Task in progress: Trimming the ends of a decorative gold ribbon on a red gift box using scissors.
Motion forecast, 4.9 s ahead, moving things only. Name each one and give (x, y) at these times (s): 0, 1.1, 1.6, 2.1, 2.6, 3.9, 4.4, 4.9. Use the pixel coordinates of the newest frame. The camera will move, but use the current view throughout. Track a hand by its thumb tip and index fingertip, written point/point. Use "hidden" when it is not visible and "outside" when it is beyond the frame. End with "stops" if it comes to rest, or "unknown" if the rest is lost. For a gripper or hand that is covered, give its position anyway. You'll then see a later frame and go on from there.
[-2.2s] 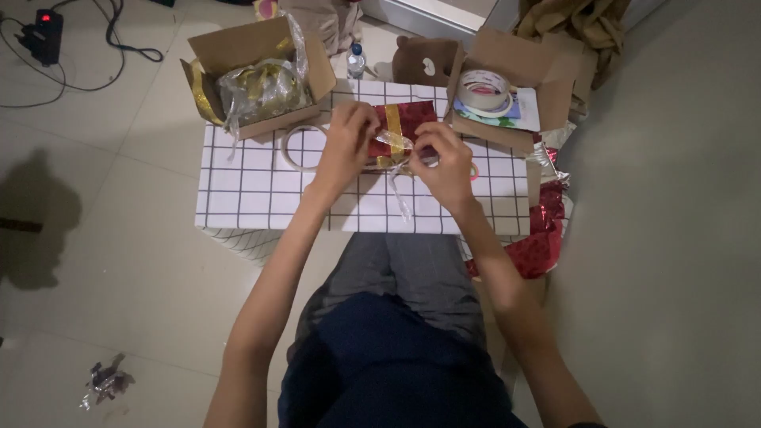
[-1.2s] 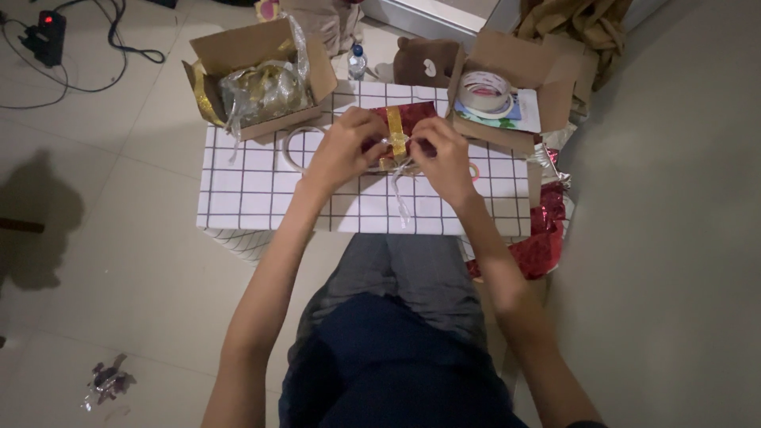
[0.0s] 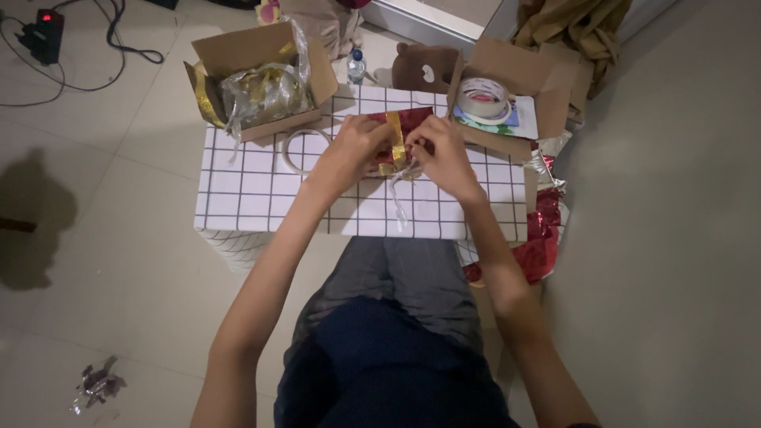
left hand: (386, 152)/(387, 143) (392, 139)/(380, 126) (382, 136)/(376, 131) (374, 132)/(365, 127) (387, 137)/(379, 128) (379, 140)/(372, 134) (389, 133)/(383, 129) (406, 152)/(404, 141)

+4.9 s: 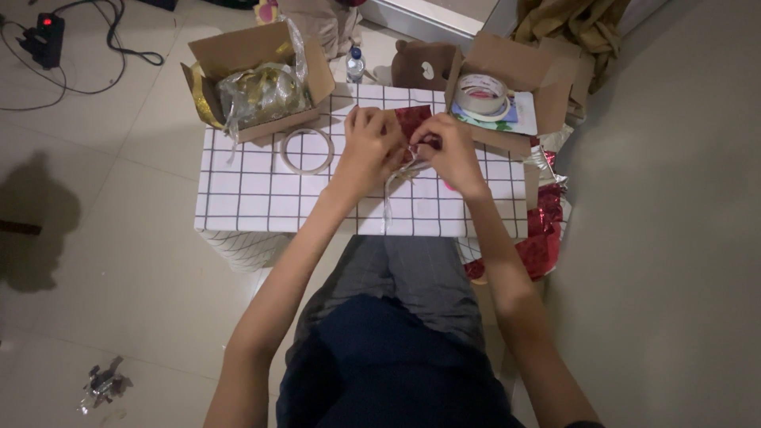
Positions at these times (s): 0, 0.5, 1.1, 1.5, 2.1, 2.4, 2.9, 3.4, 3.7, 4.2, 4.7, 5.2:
left hand: (404, 151)/(401, 141) (403, 150)/(404, 141) (401, 148)/(403, 138) (398, 148)/(403, 138) (402, 145)/(406, 135) (397, 150)/(400, 133) (397, 149)/(402, 134) (400, 140)/(403, 134) (398, 137)/(405, 133) (395, 135)/(388, 122) (377, 134)/(367, 110) (369, 139)/(367, 116)

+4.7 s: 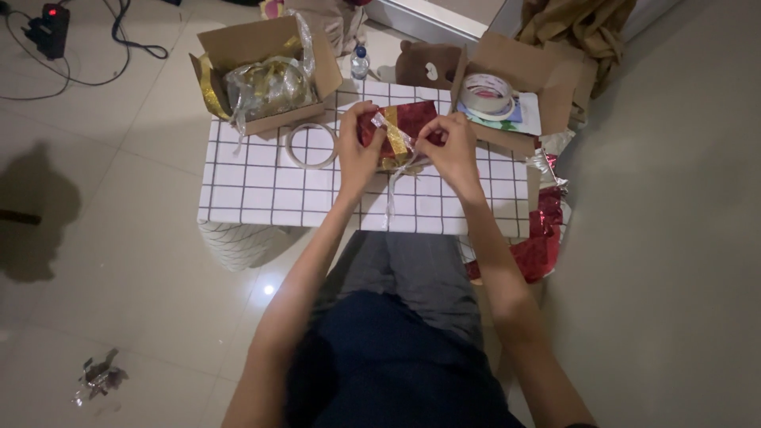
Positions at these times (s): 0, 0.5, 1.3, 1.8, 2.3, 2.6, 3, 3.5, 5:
silver ribbon: (409, 146) (410, 150) (409, 148) (408, 147) (408, 146) (407, 141) (392, 142) (385, 149) (427, 141)
left hand: (383, 130)/(375, 105) (376, 134)/(374, 111) (374, 135)/(372, 117) (369, 134)/(373, 114) (393, 157)/(364, 109) (397, 169)/(366, 104) (378, 120)/(355, 103) (372, 119)/(360, 106) (414, 166)/(411, 133)
right hand: (417, 145)/(422, 137) (416, 147)/(422, 137) (419, 146)/(412, 146) (415, 150)/(416, 137) (431, 158)/(424, 131) (431, 157)/(421, 121) (427, 152)/(423, 122) (386, 155)/(376, 144) (428, 149)/(432, 141)

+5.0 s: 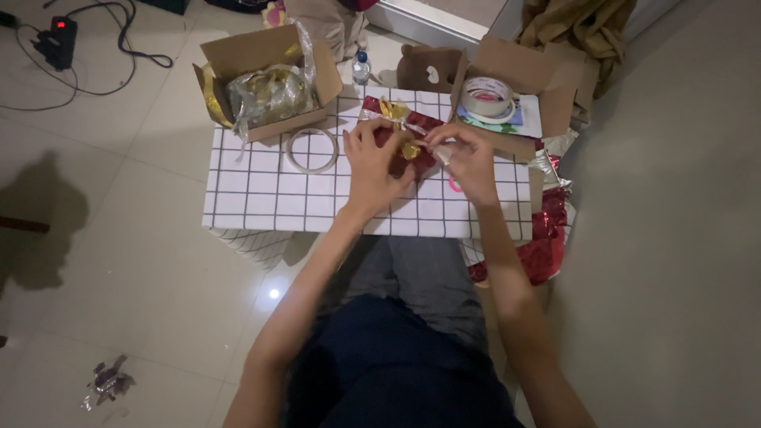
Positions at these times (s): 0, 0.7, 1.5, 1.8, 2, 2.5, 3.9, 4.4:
red gift box with gold ribbon: (401, 138) (402, 137) (403, 126) (407, 126) (408, 127) (407, 139) (408, 150) (408, 152)
silver ribbon: (426, 144) (412, 152) (408, 147) (408, 152) (407, 154) (408, 153) (427, 119) (427, 118)
left hand: (414, 169)/(410, 136) (395, 137)/(389, 126) (395, 145)/(404, 117) (393, 153)/(387, 110) (397, 152)/(380, 106) (397, 143)/(382, 116) (425, 112)/(426, 105) (421, 107)/(423, 104)
right hand: (427, 152)/(431, 144) (414, 172)/(420, 171) (404, 166)/(405, 170) (404, 165)/(405, 169) (406, 164)/(402, 168) (410, 157)/(409, 154) (430, 127)/(432, 115) (430, 121)/(431, 105)

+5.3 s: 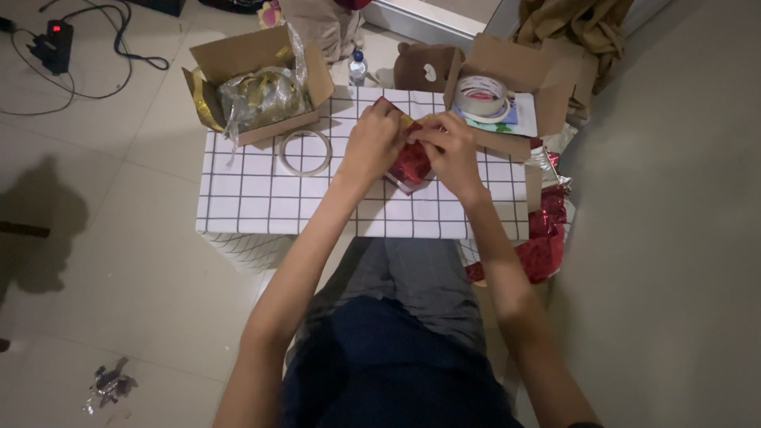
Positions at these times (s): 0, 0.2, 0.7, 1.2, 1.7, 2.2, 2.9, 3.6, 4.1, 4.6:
red gift box with gold ribbon: (401, 146) (401, 146) (402, 145) (402, 145) (400, 151) (395, 155) (386, 156) (395, 159) (401, 160) (402, 159)
silver ribbon: (410, 138) (411, 139) (413, 134) (416, 129) (419, 123) (428, 126) (423, 128) (417, 136) (413, 147) (411, 157)
left hand: (399, 137)/(397, 121) (396, 135)/(396, 119) (397, 132)/(394, 124) (396, 130)/(394, 127) (384, 145)/(385, 141) (376, 149)/(378, 145) (426, 171)/(414, 146) (415, 141)/(407, 131) (401, 153)/(403, 143) (402, 147)/(400, 140)
right hand: (418, 135)/(412, 138) (420, 133)/(413, 138) (413, 140)/(402, 135) (416, 141)/(403, 138) (434, 119)/(424, 115) (435, 117)/(436, 101) (422, 124)/(426, 111) (420, 136)/(422, 121) (425, 149)/(418, 133) (423, 152)/(411, 147)

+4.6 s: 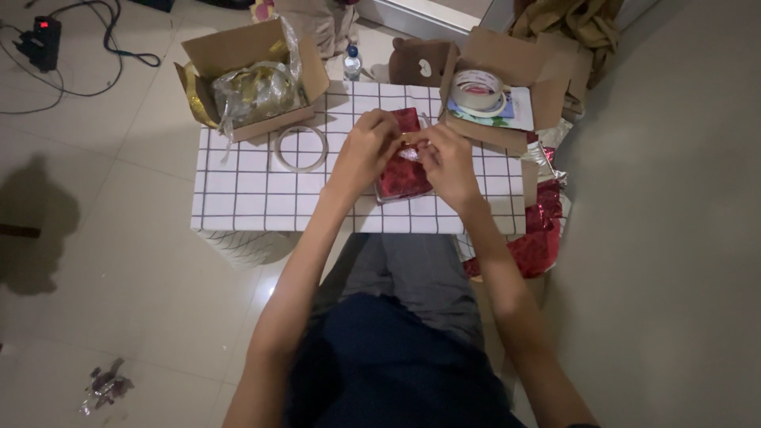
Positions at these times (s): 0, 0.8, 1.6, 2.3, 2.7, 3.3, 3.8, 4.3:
silver ribbon: (409, 152) (396, 139) (398, 139) (414, 130) (411, 130) (413, 128) (411, 129) (407, 121)
left hand: (400, 143)/(397, 136) (387, 131)/(384, 130) (389, 137)/(384, 132) (387, 133)/(383, 134) (379, 128)/(385, 119) (379, 124)/(390, 121) (381, 124)/(383, 123) (375, 121)/(374, 121)
right hand: (421, 148)/(409, 143) (402, 134)/(395, 129) (399, 136)/(400, 134) (397, 138)/(395, 135) (399, 142)/(396, 133) (400, 143)/(397, 133) (399, 145)/(396, 135) (417, 137)/(417, 118)

